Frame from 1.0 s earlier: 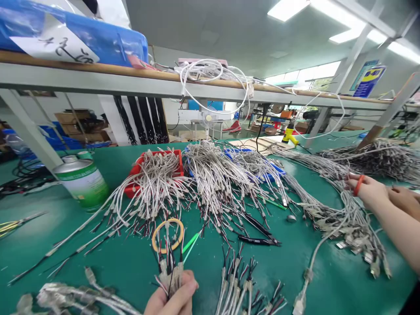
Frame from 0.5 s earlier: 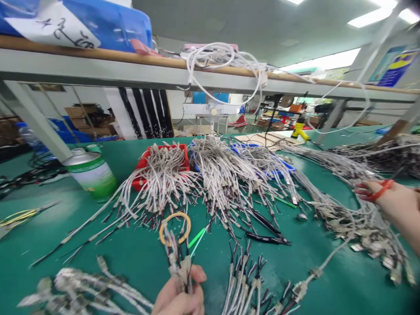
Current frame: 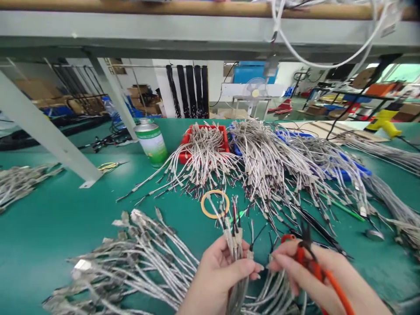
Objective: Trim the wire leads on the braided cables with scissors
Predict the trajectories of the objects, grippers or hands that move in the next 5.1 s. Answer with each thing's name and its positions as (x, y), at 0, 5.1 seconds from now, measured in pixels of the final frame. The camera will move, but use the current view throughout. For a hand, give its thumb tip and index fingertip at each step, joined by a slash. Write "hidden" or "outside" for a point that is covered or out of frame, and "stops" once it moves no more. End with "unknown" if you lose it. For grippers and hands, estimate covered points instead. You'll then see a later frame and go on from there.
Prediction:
bunch of braided silver cables: (236, 249) (223, 250)
left hand: (261, 259)/(248, 249) (253, 252)/(247, 260)

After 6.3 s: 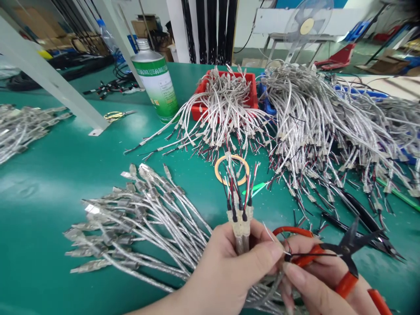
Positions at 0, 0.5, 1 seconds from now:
bunch of braided silver cables: (241, 231) (249, 244) (252, 238)
left hand: (299, 245)/(274, 255) (312, 262)/(288, 275) (309, 264)/(296, 249)

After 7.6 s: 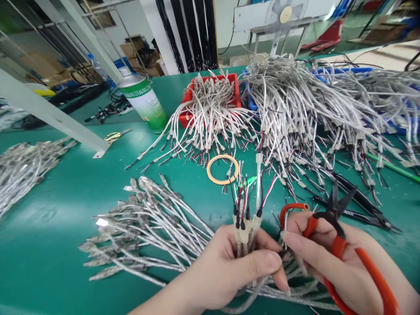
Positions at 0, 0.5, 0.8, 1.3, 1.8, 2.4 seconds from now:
orange-handled scissors: (329, 232) (321, 228) (322, 227) (322, 225) (315, 204) (310, 192)
bunch of braided silver cables: (245, 240) (246, 240) (247, 240) (247, 241) (232, 228) (218, 217)
left hand: (282, 255)/(279, 258) (278, 251)/(283, 267) (280, 252)/(283, 265) (279, 253)/(282, 259) (264, 226)/(256, 222) (238, 200)/(233, 202)

